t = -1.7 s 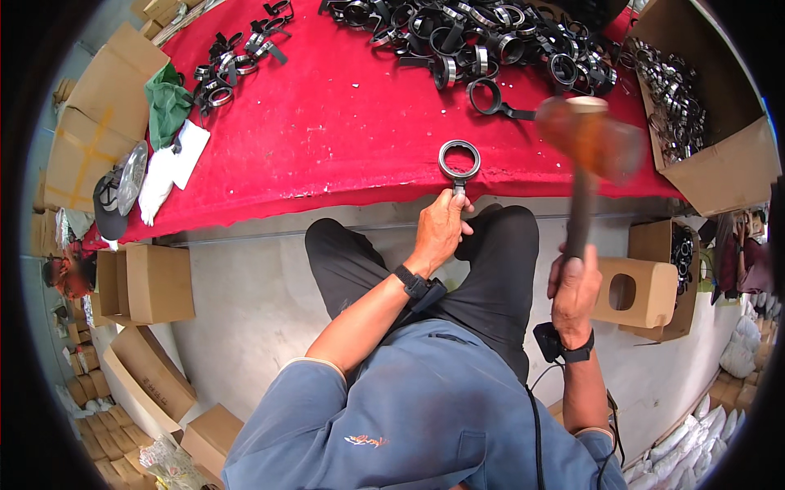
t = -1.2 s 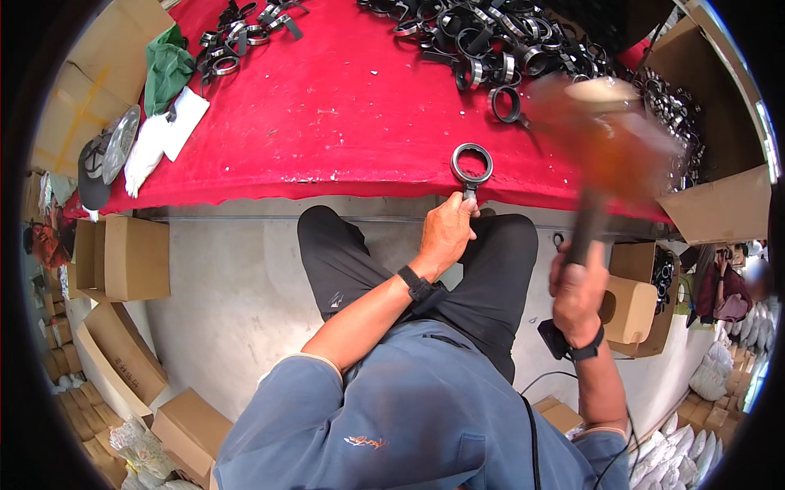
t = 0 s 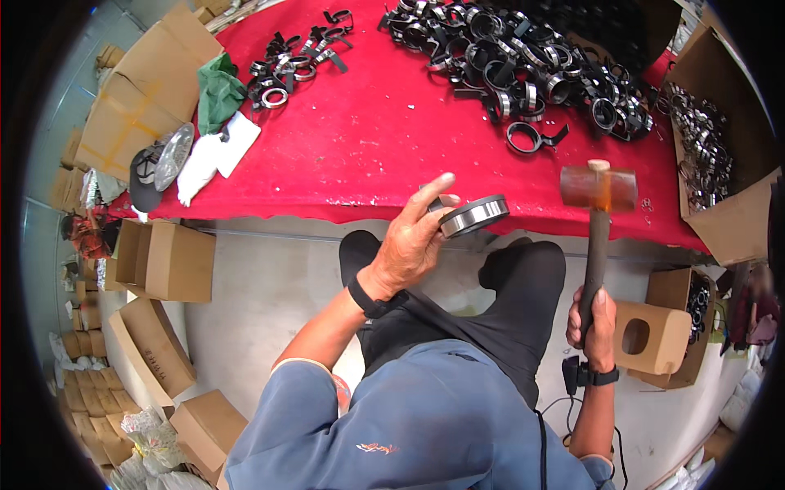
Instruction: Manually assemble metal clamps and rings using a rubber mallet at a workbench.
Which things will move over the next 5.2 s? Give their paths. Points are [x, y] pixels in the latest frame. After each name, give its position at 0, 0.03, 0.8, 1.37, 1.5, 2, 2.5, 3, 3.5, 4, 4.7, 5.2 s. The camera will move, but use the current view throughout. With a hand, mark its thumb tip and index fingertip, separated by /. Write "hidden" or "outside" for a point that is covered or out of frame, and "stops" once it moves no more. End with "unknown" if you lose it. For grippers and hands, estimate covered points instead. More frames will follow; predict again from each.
amber rubber mallet: [599, 227] [600, 231] [607, 259] [596, 260] [587, 253] [560, 244] [584, 206] [616, 64] [589, 180] [597, 242] [584, 255] [575, 258]
black clamp with steel ring: [473, 216] [472, 212] [322, 92] stops
black clamp with steel ring: [524, 137] [524, 137] [517, 168] [512, 189] [496, 198] [503, 196] [504, 191] [510, 192] [511, 194] [306, 55] [304, 65] [304, 65]
black clamp with steel ring: [498, 107] [498, 107] [498, 107] [498, 107] [498, 107] [498, 107] [498, 107] [498, 107] [498, 107] [498, 107] [502, 106] [471, 144]
black clamp with steel ring: [530, 97] [530, 97] [530, 97] [530, 97] [530, 97] [530, 97] [530, 97] [530, 97] [530, 97] [530, 97] [530, 97] [493, 100]
black clamp with steel ring: hidden hidden hidden [531, 109] [531, 109] [531, 109] [531, 109] [531, 109] [531, 109] [531, 109] [531, 109] [515, 122]
left hand: [439, 223]/[454, 202] [435, 217]/[450, 197] [570, 134]/[554, 115] [496, 218]/[492, 215] [479, 237]/[481, 233] [503, 228]/[504, 236] [507, 223]/[506, 235] [506, 225]/[503, 236] [498, 226]/[498, 235] [314, 79]/[323, 86] [468, 85]/[470, 78] [459, 117]/[455, 110]
right hand: [604, 289]/[578, 301] [605, 292]/[579, 303] [602, 312]/[576, 321] [595, 316]/[571, 325] [587, 307]/[565, 317] [563, 297]/[554, 301] [581, 274]/[576, 277] [619, 186]/[611, 200] [603, 240]/[581, 258] [596, 294]/[573, 307] [583, 306]/[562, 318] [575, 309]/[554, 320]

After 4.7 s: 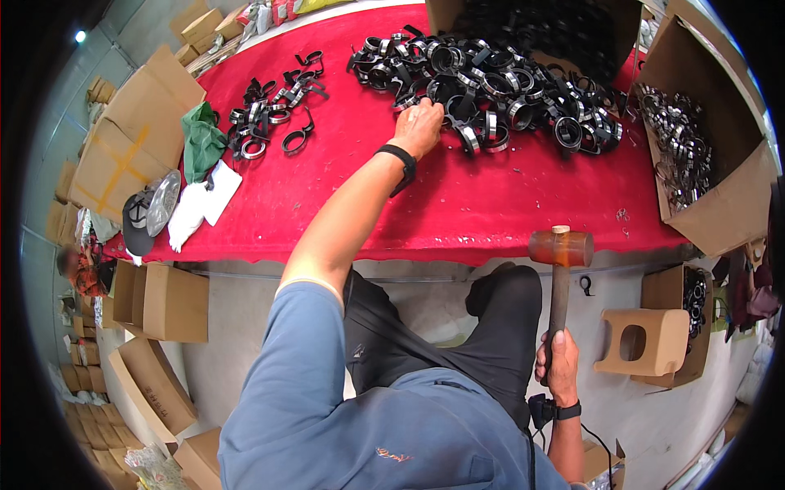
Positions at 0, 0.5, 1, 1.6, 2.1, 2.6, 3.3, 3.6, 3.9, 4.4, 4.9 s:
amber rubber mallet: [561, 279] [551, 283] [556, 286] [535, 274] [565, 246] [600, 218] [513, 198] [555, 184] [484, 211] [565, 237] [574, 259]
black clamp with steel ring: [467, 140] [440, 181] [437, 160] [461, 229] [473, 222] [473, 223] [462, 238] [462, 236] [461, 235] [404, 205] hidden
black clamp with steel ring: [489, 126] [457, 135] [439, 141] stops
black clamp with steel ring: [495, 140] [480, 155] [479, 146] stops
left hand: [433, 122]/[435, 115] [427, 156]/[423, 149] [417, 154]/[418, 147] [453, 253]/[457, 262] [473, 252]/[478, 262] [474, 251]/[478, 262] [447, 264]/[452, 276] [447, 264]/[454, 275] [447, 263]/[452, 274] [391, 231]/[401, 244] [410, 128]/[402, 118]
right hand: [563, 330]/[544, 343] [555, 334]/[536, 346] [557, 337]/[538, 348] [539, 326]/[524, 339] [554, 312]/[547, 316] [550, 308]/[554, 300] [543, 246]/[544, 274] [571, 258]/[558, 277] [520, 280]/[536, 279] [575, 295]/[558, 316] [576, 316]/[554, 332]

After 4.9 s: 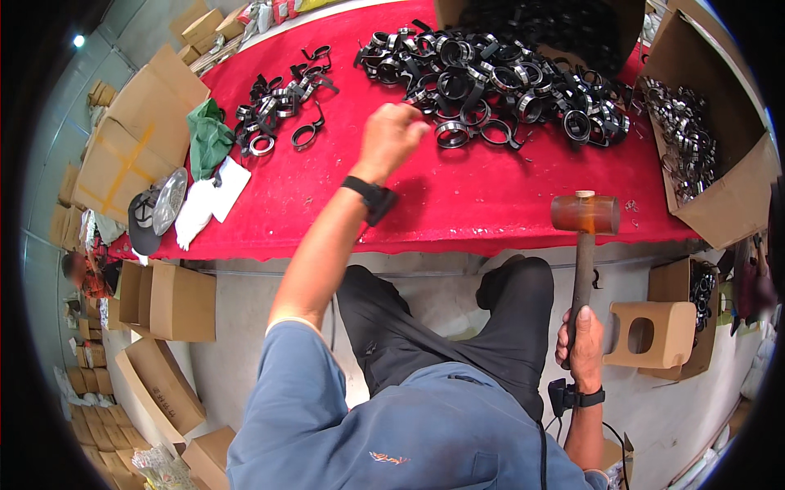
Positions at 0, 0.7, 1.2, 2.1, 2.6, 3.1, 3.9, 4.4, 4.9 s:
amber rubber mallet: [585, 249] [555, 210] [556, 203] [608, 219] [606, 212] [501, 208] [579, 234] [584, 249] [570, 258]
black clamp with steel ring: [451, 135] [480, 244] [512, 248] [478, 218] [476, 217] [487, 219] [284, 114] stops
black clamp with steel ring: [475, 113] [475, 113] [475, 113] [475, 113] [475, 113] [475, 113] [475, 113] [469, 112] [473, 181]
left hand: [418, 121]/[411, 112] [471, 222]/[488, 213] [491, 281]/[491, 273] [483, 249]/[484, 259] [483, 248]/[483, 258] [484, 251]/[482, 261] [298, 135]/[298, 143] [444, 122]/[446, 120] [472, 204]/[477, 213]
right hand: [588, 305]/[566, 321] [527, 291]/[534, 291] [521, 249]/[524, 261] [585, 298]/[579, 288] [557, 297]/[566, 286] [550, 234]/[565, 240] [580, 295]/[568, 306] [578, 307]/[565, 317] [570, 313]/[566, 305]

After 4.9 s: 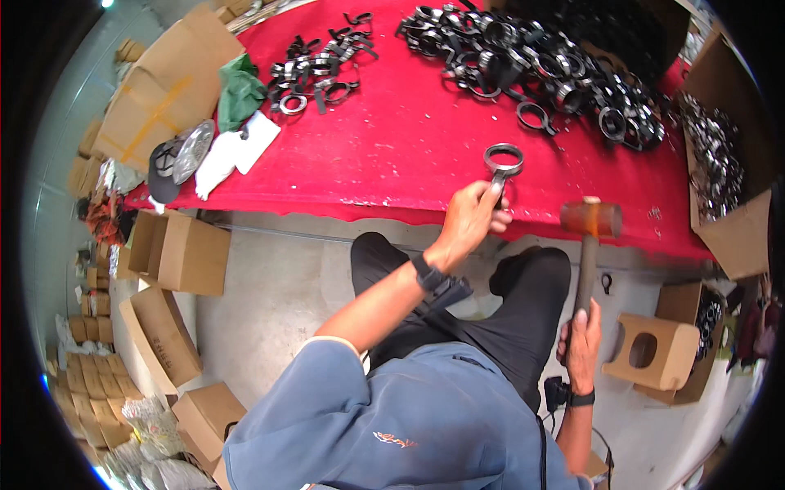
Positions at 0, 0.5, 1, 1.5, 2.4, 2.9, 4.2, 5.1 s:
amber rubber mallet: [589, 252] [585, 231] [596, 206] [651, 84] [609, 252] [600, 259] [664, 254] [568, 189]
black clamp with steel ring: [503, 159] [509, 199] [506, 197] [506, 201] [342, 67] hidden hidden hidden
black clamp with steel ring: [485, 86] [485, 86] [485, 86] [485, 86] [485, 86] [479, 79] [529, 201] [534, 203]
left hand: [498, 183]/[502, 194] [510, 230]/[510, 239] [511, 229]/[510, 241] [508, 233]/[504, 245] [349, 75]/[343, 77] [455, 81]/[455, 79] [526, 230]/[528, 242] [526, 233]/[522, 246]
right hand: [582, 308]/[578, 300] [582, 295]/[583, 295] [581, 285]/[593, 278] [614, 204]/[616, 207] [598, 303]/[585, 313] [588, 309]/[576, 319] [601, 305]/[608, 300] [588, 240]/[597, 247]

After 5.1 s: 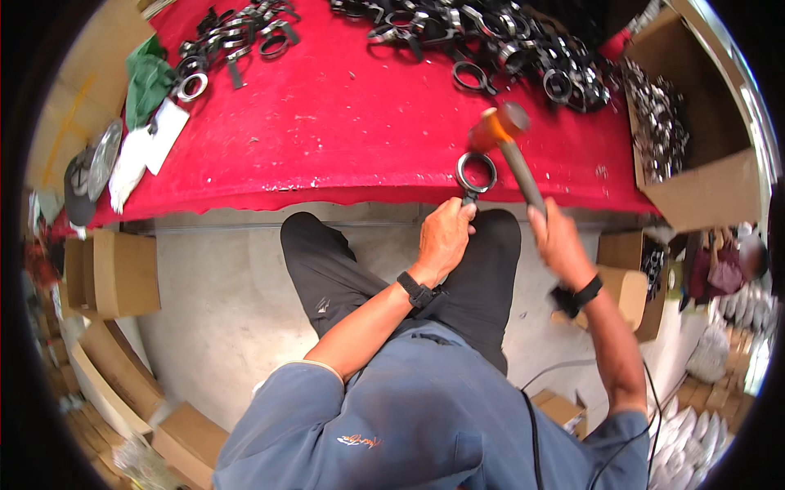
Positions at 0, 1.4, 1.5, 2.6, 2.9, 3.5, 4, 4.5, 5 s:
amber rubber mallet: [514, 157] [558, 224] [551, 224] [577, 203] [620, 195] [535, 131] [568, 230] [563, 231] [549, 236]
black clamp with steel ring: [384, 34] [376, 42] [370, 40] [476, 171] [470, 169] [474, 171] [322, 58] [263, 2] hidden
black clamp with steel ring: [470, 76] [470, 76] [470, 76] [470, 76] [470, 76] [470, 76] [470, 76] [461, 79] [445, 116]
left hand: [469, 204]/[465, 216] [402, 52]/[404, 63] [400, 57]/[402, 63] [472, 207]/[466, 217] [470, 206]/[465, 217] [466, 208]/[458, 216] [314, 97]/[323, 111] [503, 101]/[508, 81] [446, 129]/[439, 133]
right hand: [539, 208]/[547, 214] [553, 274]/[534, 281] [547, 274]/[530, 281] [547, 267]/[562, 256] [559, 250]/[563, 241] [564, 184]/[566, 204] [569, 277]/[548, 288] [560, 280]/[539, 289] [551, 285]/[533, 294]

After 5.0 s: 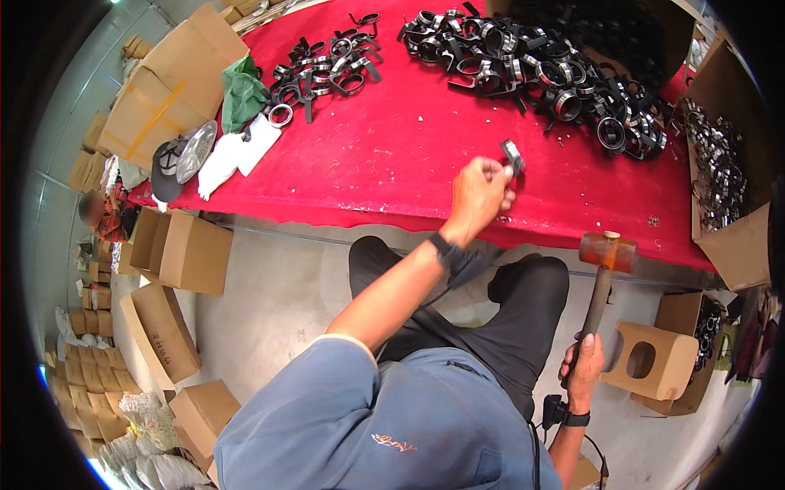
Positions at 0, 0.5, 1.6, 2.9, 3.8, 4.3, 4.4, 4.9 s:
amber rubber mallet: [601, 284] [581, 272] [564, 164] [617, 252] [598, 235] [599, 250] [599, 251] [601, 241]
black clamp with steel ring: [512, 157] [535, 211] [547, 217] [506, 261] [497, 326] [500, 338] [498, 339] [499, 311]
left hand: [512, 169]/[506, 172] [524, 243]/[529, 247] [536, 248]/[533, 255] [478, 267]/[489, 253] [510, 347]/[533, 343] [505, 320]/[524, 305] [505, 321]/[524, 303] [520, 331]/[544, 313]
right hand: [593, 334]/[577, 341] [572, 328]/[561, 335] [596, 245]/[611, 250] [608, 313]/[589, 315] [538, 325]/[545, 301] [534, 347]/[549, 311] [531, 347]/[547, 312] [536, 323]/[550, 300]

